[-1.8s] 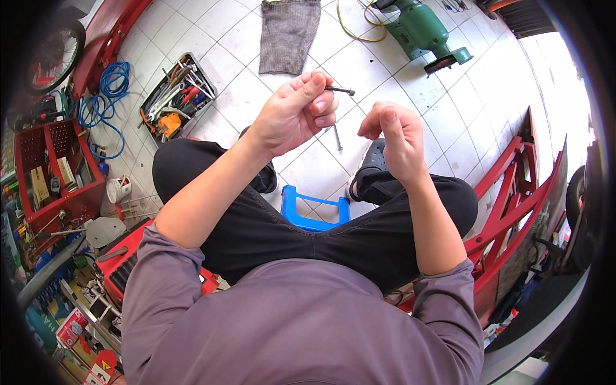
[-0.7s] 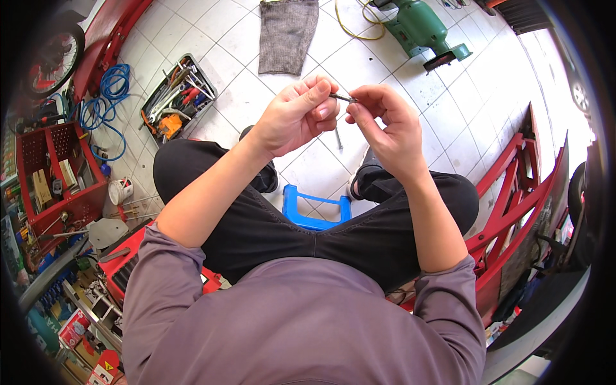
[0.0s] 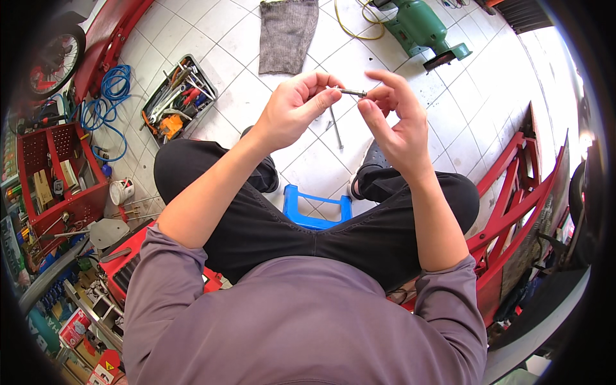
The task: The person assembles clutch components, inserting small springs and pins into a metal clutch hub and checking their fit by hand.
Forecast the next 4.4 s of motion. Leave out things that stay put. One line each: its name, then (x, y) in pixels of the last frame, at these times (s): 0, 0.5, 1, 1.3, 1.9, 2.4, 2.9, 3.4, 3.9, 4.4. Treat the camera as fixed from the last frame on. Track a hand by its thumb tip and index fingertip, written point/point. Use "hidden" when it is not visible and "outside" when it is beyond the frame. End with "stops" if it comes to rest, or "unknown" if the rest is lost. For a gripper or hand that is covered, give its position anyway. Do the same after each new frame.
dark metal bolt with nut: (351, 92) (347, 92) (348, 90) (348, 89) (348, 89) (351, 90) (335, 92) (336, 91) (337, 94) (337, 106)
left hand: (338, 92)/(342, 90) (331, 86)/(335, 86) (326, 85)/(334, 85) (325, 85)/(334, 84) (325, 83)/(335, 83) (323, 85)/(330, 86) (316, 88)/(316, 88) (318, 84)/(319, 85) (325, 92)/(326, 90) (336, 108)/(334, 112)
right hand: (361, 103)/(364, 92) (355, 110)/(364, 87) (353, 119)/(359, 91) (353, 121)/(358, 89) (355, 119)/(360, 86) (351, 122)/(355, 90) (339, 124)/(341, 117) (335, 119)/(333, 111) (346, 101)/(343, 105) (344, 112)/(343, 114)

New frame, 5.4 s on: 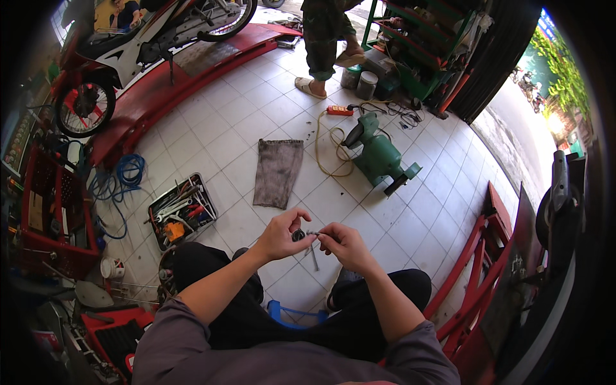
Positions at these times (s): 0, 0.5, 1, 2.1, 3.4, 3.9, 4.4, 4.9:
dark metal bolt with nut: (314, 234) (318, 236) (313, 239) (320, 233) (312, 225) (295, 211) (285, 198) (278, 189)
small silver nut: hidden hidden hidden hidden hidden (297, 228) (290, 212) (289, 200)
left hand: (313, 235)/(305, 220) (313, 231)/(306, 219) (307, 216)/(298, 212) (316, 234)/(312, 235) (307, 220)/(309, 228) (291, 211)/(297, 220) (284, 198)/(290, 205) (292, 204)/(286, 197)
right hand: (321, 238)/(319, 239) (321, 240)/(320, 240) (321, 238)/(322, 240) (322, 233)/(321, 236) (316, 239)/(324, 227) (320, 246)/(318, 245) (308, 253)/(306, 252) (317, 246)/(318, 247)

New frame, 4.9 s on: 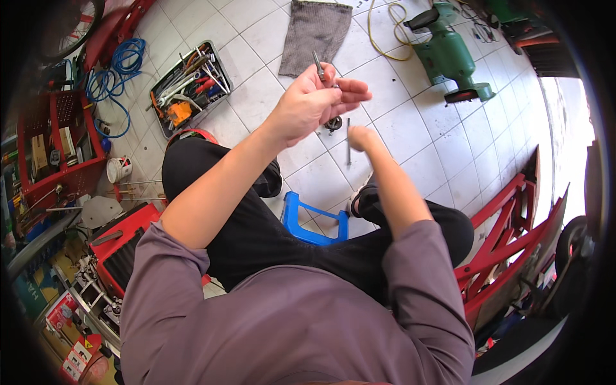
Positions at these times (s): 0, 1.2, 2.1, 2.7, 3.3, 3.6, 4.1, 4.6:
dark metal bolt with nut: (319, 65) (354, 105) (344, 102) (340, 108) (304, 74) (318, 79) (305, 71) (332, 86)
short metal bolt: hidden (384, 132) (387, 136) (376, 132) (389, 139) (387, 141) (389, 140) (369, 141)
small silver nut: (335, 87) (368, 123) (372, 126) (370, 131) (384, 135) (381, 138) (384, 135) (364, 141)
left hand: (340, 93)/(332, 81) (364, 128)/(358, 126) (364, 128)/(348, 126) (370, 143)/(348, 131) (357, 124)/(328, 93) (360, 126)/(337, 98) (351, 115)/(328, 90) (368, 125)/(342, 110)
right hand: (352, 137)/(353, 138) (381, 138)/(384, 129) (384, 140)/(391, 135) (383, 134)/(369, 139) (398, 139)/(382, 142) (394, 140)/(380, 143) (396, 141)/(383, 145) (376, 141)/(365, 148)

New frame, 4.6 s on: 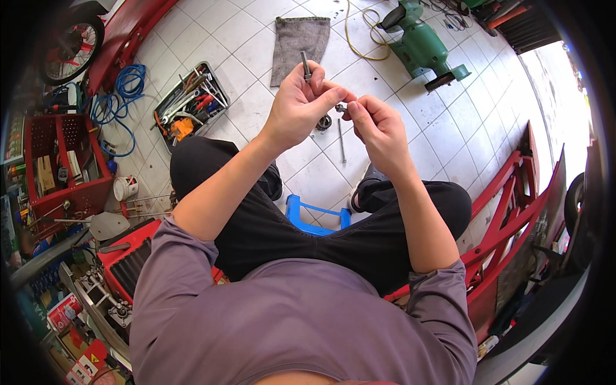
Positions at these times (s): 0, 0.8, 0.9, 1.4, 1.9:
left hand: (340, 92)/(316, 83) (344, 103)/(318, 86) (344, 103)/(318, 86) (342, 100)/(318, 85) (344, 108)/(325, 87)

